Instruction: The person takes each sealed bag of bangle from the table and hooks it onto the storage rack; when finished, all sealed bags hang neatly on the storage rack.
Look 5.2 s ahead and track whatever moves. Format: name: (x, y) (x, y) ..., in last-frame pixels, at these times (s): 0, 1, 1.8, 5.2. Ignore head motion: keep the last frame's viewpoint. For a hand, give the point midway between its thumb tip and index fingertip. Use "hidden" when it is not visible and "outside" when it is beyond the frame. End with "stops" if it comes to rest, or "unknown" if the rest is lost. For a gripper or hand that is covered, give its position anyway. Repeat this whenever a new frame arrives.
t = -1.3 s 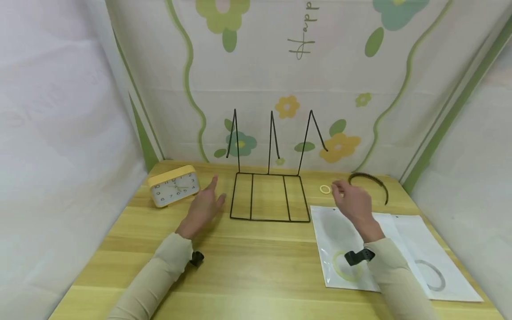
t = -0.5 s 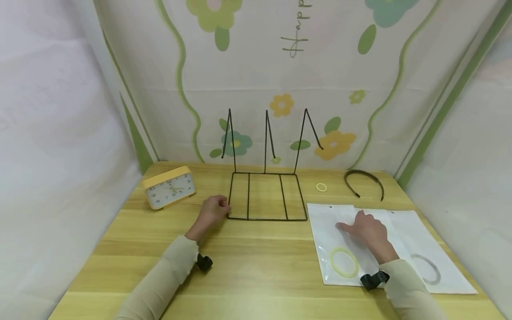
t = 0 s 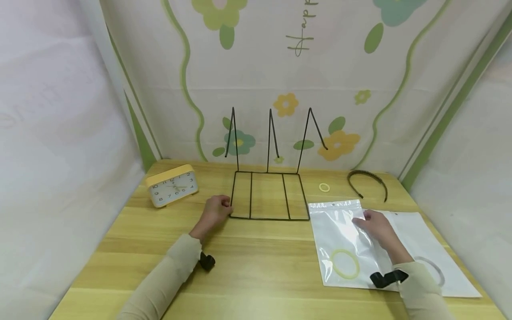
sealed bag with yellow bangle: (343, 242) (340, 229) (318, 212) (239, 178)
right hand: (360, 221) (360, 207) (339, 189) (259, 151)

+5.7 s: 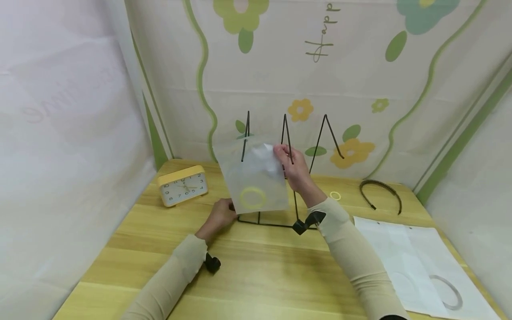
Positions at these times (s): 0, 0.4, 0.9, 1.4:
right hand: (276, 151) (275, 146) (273, 141) unknown

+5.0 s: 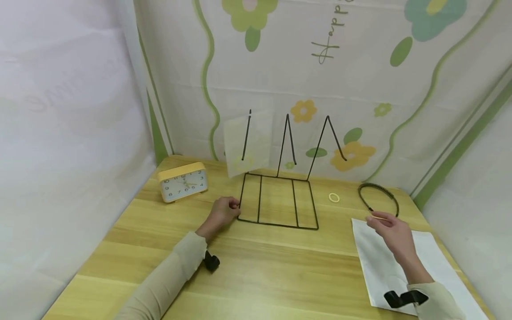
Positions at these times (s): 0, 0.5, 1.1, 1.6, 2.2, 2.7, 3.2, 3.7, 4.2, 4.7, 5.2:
sealed bag with white bangle: (386, 265) (386, 265) (387, 262) (389, 257) (384, 252) (372, 245) (355, 236) (330, 222) (312, 214) (302, 204) (294, 197)
right hand: (374, 217) (404, 239) (406, 250) (411, 240) (407, 237) unknown

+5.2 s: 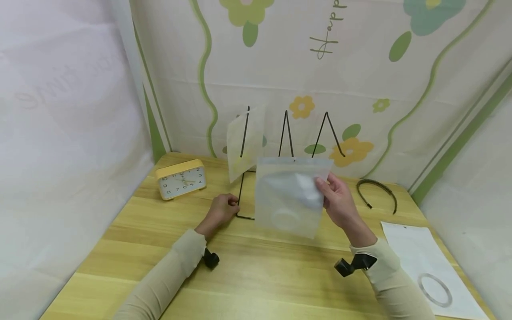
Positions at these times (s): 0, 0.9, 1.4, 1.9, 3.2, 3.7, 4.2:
sealed bag with white bangle: (292, 196) (287, 189) (287, 185) (287, 175) (285, 155) (286, 150) (284, 146)
right hand: (315, 176) (310, 170) (310, 165) (309, 157) (306, 137) (305, 133) (304, 130)

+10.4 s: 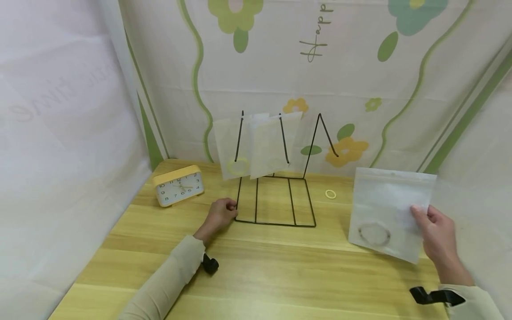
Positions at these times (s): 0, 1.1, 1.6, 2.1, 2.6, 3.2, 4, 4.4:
sealed bag with gray-brown bangle: (390, 214) (331, 196) (330, 193) (324, 181) (322, 170) (319, 164) (316, 155) (315, 154)
right hand: (415, 208) (359, 186) (355, 184) (347, 171) (345, 158) (341, 153) (337, 142) (336, 140)

